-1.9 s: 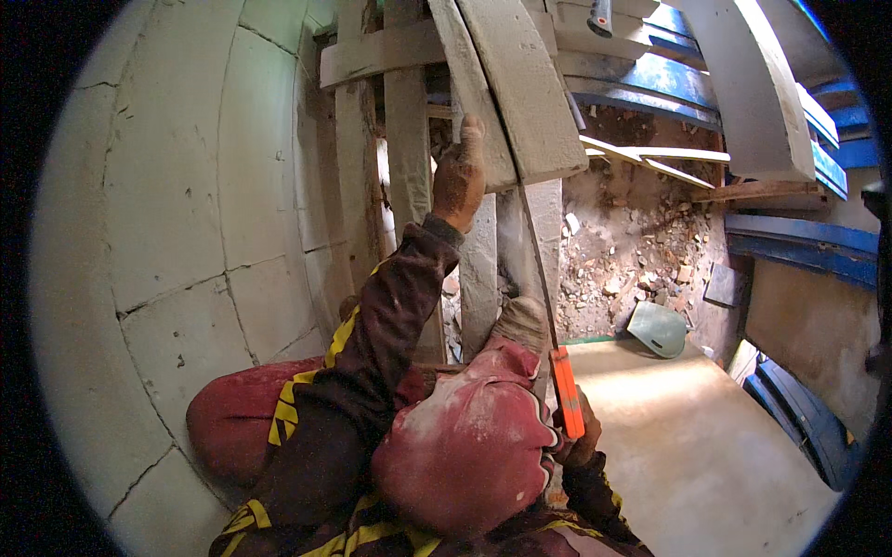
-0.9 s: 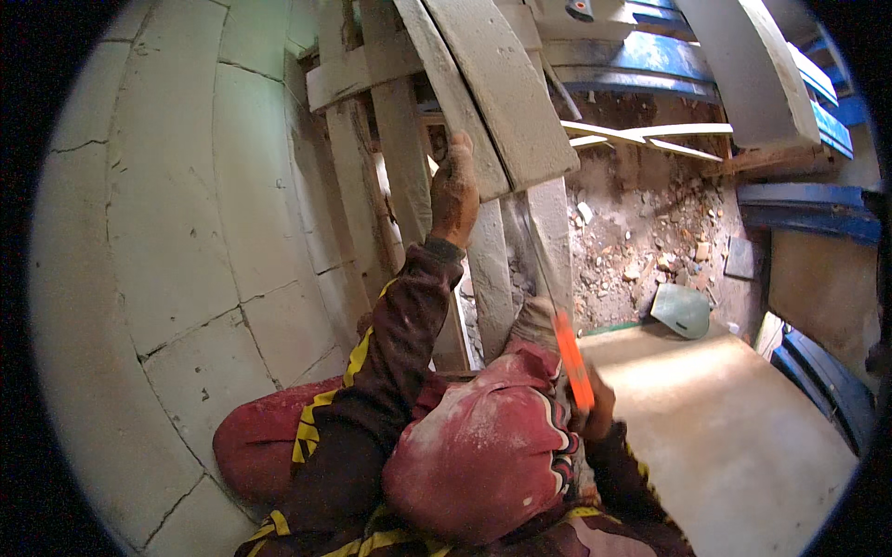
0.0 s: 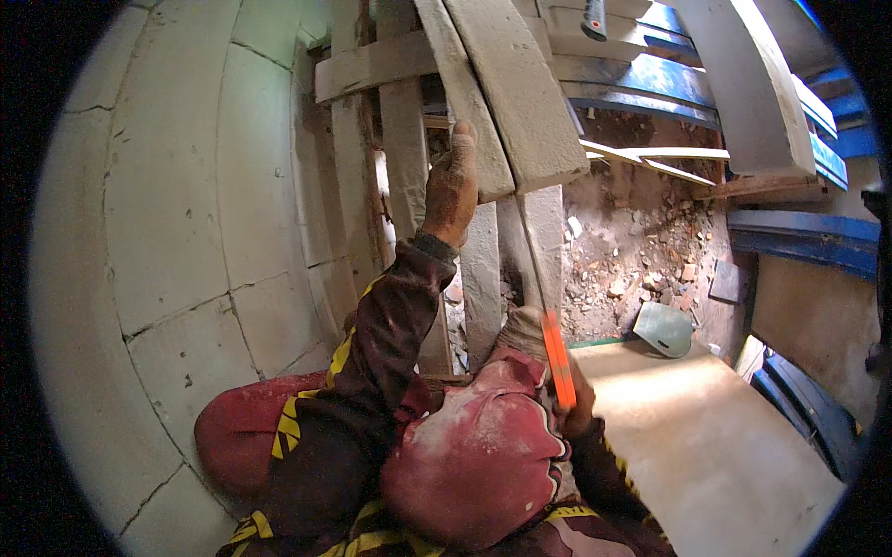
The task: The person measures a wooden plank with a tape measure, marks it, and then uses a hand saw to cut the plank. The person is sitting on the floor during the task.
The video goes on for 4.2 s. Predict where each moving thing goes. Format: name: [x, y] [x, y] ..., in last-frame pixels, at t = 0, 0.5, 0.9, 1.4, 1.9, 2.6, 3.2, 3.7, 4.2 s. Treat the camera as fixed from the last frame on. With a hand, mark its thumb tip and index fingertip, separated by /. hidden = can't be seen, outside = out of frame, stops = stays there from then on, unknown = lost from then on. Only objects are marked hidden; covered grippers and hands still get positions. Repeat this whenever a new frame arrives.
hand saw with orange handle: [548, 312] [528, 251] [531, 245] [520, 183] [506, 214] [509, 197] [490, 124] [472, 90] [490, 124]
thin white concrete slab: [466, 92] [464, 93] [463, 79] [454, 66] [446, 69] [442, 58] [451, 71] [451, 64] [456, 82]
left hand: [452, 134]/[478, 155] [455, 129]/[454, 121] [465, 123]/[475, 145] [469, 150]/[481, 169] [464, 153]/[462, 154] [462, 146]/[457, 134] [472, 153]/[459, 142] stops
right hand: [547, 360]/[558, 323] [540, 353]/[545, 321] [550, 333]/[557, 292] [546, 288]/[543, 251] [519, 294]/[525, 250] [525, 274]/[532, 232] [506, 185]/[509, 146] [495, 139]/[496, 109] [508, 175]/[507, 158]

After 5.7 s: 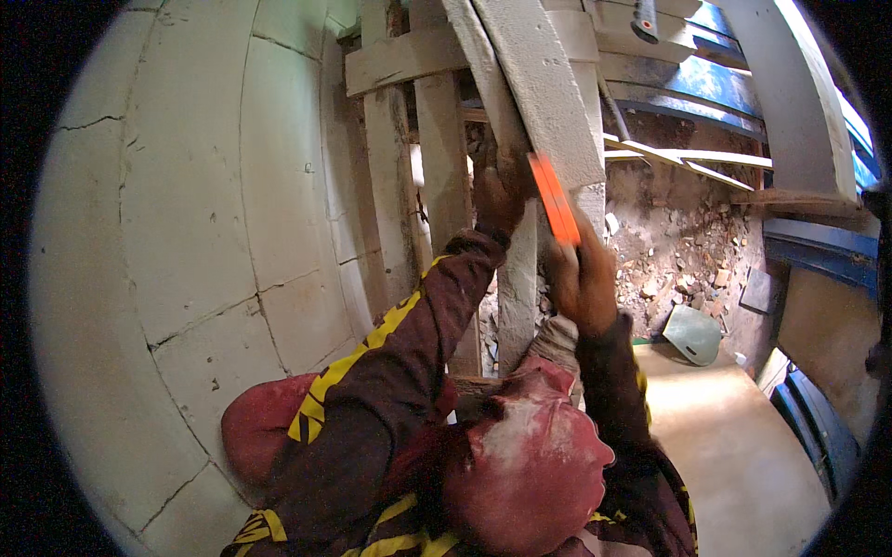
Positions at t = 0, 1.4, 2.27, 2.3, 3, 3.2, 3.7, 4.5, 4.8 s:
hand saw with orange handle: [542, 170] [543, 192] [539, 222] [538, 221] [557, 242] [544, 233] [556, 279] [559, 288] [549, 259]
thin white concrete slab: [493, 84] [485, 61] [476, 63] [477, 66] [479, 66] [473, 63] [474, 64] [475, 73] [475, 74]
left hand: [511, 157]/[517, 151] [502, 126]/[504, 124] [495, 135]/[494, 128] [491, 135]/[492, 128] [499, 139]/[492, 134] [480, 133]/[478, 122] [492, 141]/[487, 138] [490, 145]/[477, 133] [486, 147]/[489, 139]
right hand: [555, 246]/[564, 211] [552, 274]/[561, 232] [545, 314]/[559, 276] [541, 309]/[554, 273] [556, 300]/[573, 267] [542, 294]/[551, 272] [551, 310]/[564, 284] [552, 319]/[562, 295] [552, 318]/[563, 285]

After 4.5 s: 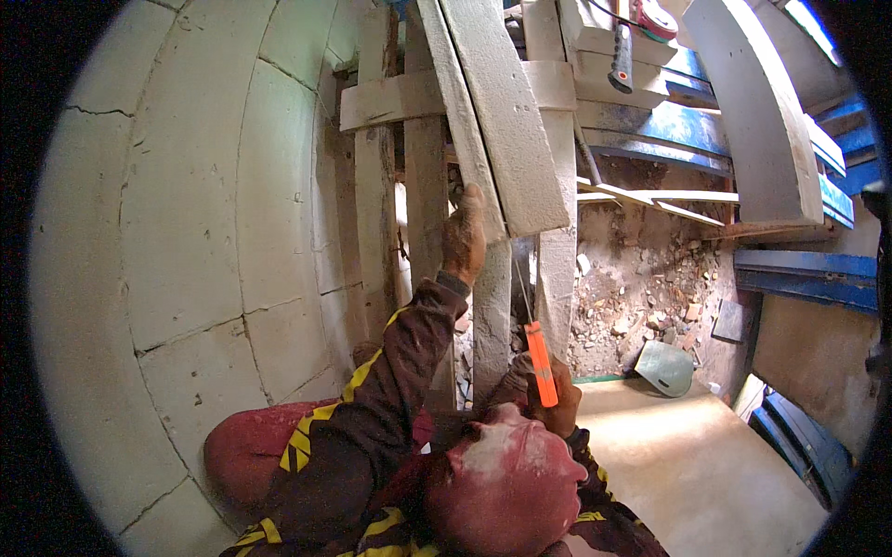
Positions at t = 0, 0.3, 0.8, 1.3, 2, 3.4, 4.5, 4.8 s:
hand saw with orange handle: [532, 323] [523, 295] [538, 331] [528, 278] [519, 267] [503, 264] [503, 264] [490, 246]
thin white concrete slab: [463, 118] [462, 119] [466, 124] [467, 122] [456, 103] [456, 98] [441, 112] [437, 116]
long white concrete block: [510, 111] [510, 111] [510, 111] [510, 111] [510, 111] [510, 111] [500, 106] [495, 88]
left hand: [473, 187]/[460, 175] [469, 189]/[470, 182] [477, 193]/[471, 181] [481, 191]/[478, 188] [476, 105]/[464, 123] [482, 95]/[468, 137] [442, 115]/[454, 116] [436, 122]/[445, 115]
right hand: [526, 352]/[536, 329] [526, 351]/[537, 320] [530, 359]/[544, 333] [530, 338]/[541, 310] [515, 308]/[525, 288] [554, 263]/[566, 232] [515, 158]/[538, 138] [472, 330]/[505, 290]

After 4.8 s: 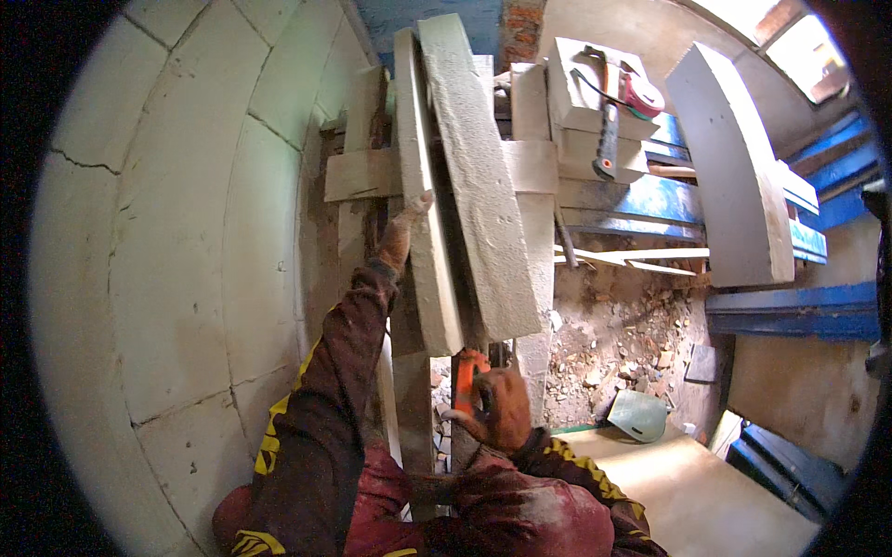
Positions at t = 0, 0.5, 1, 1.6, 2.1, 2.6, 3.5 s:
hand saw with orange handle: [468, 327] [461, 295] [461, 293] [410, 273] [485, 151] [465, 169] [407, 89]
thin white concrete slab: [421, 192] [397, 216] [366, 241] [262, 246] [289, 239] [343, 246] [238, 213]
left hand: [420, 199]/[428, 189] [383, 228]/[393, 217] [327, 217]/[392, 227] [254, 219]/[287, 177] [270, 212]/[311, 178] [287, 204]/[367, 176] [336, 205]/[403, 190]
right hand: [452, 409]/[483, 373] [456, 415]/[463, 401] [462, 413]/[459, 389] [437, 430]/[432, 385] [495, 287]/[480, 246] [454, 364]/[476, 298] [210, 534]/[81, 390]

